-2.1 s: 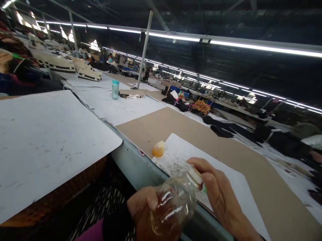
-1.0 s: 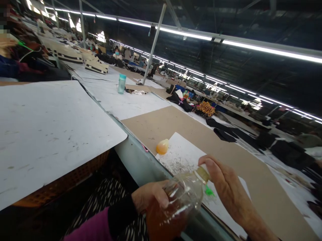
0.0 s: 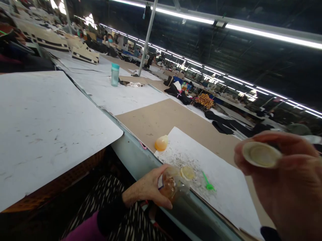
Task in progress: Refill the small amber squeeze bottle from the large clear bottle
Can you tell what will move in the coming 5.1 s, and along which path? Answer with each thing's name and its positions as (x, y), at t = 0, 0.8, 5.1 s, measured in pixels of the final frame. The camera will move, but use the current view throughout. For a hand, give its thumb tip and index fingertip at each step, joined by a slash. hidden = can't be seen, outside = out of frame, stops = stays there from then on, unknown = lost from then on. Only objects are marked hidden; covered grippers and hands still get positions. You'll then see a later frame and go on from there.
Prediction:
large clear bottle of amber liquid: (175, 183) (173, 178) (142, 170)
white bottle cap: (262, 155) (192, 166) hidden
small amber squeeze bottle: (162, 143) (162, 143) (39, 204)
left hand: (173, 214)/(178, 176) (171, 195)/(169, 164) (57, 210)/(61, 182)
right hand: (278, 147)/(259, 139) (193, 169)/(191, 162) (138, 180)/(144, 158)

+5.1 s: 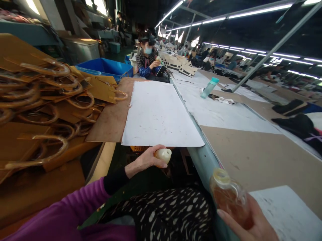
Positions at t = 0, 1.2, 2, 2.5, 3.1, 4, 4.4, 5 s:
large clear bottle of amber liquid: (230, 199) (202, 160) (205, 160) (206, 160) (206, 160) hidden hidden (209, 159)
small amber squeeze bottle: (163, 156) (166, 158) (168, 159) stops
left hand: (167, 167)/(167, 151) (170, 171)/(170, 153) (172, 173)/(171, 154) stops
right hand: (224, 204)/(233, 187) (205, 166)/(208, 151) (209, 171)/(211, 152) stops

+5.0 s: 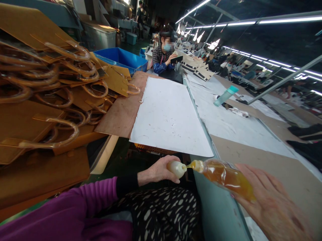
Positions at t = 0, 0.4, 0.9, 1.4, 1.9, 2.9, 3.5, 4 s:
large clear bottle of amber liquid: (224, 177) (226, 178) (228, 178) (228, 178) (230, 178) (230, 178) stops
right hand: (235, 188)/(233, 169) (237, 192)/(237, 168) (242, 194)/(239, 169) (241, 192)/(238, 169) (244, 191)/(239, 169) (244, 191)/(240, 168) (248, 195)/(242, 168) (250, 193)/(242, 169)

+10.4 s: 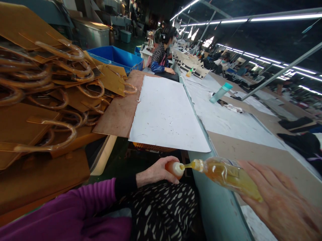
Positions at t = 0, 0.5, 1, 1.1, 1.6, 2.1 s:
right hand: (239, 189)/(236, 167) (240, 192)/(237, 169) (238, 193)/(233, 172) stops

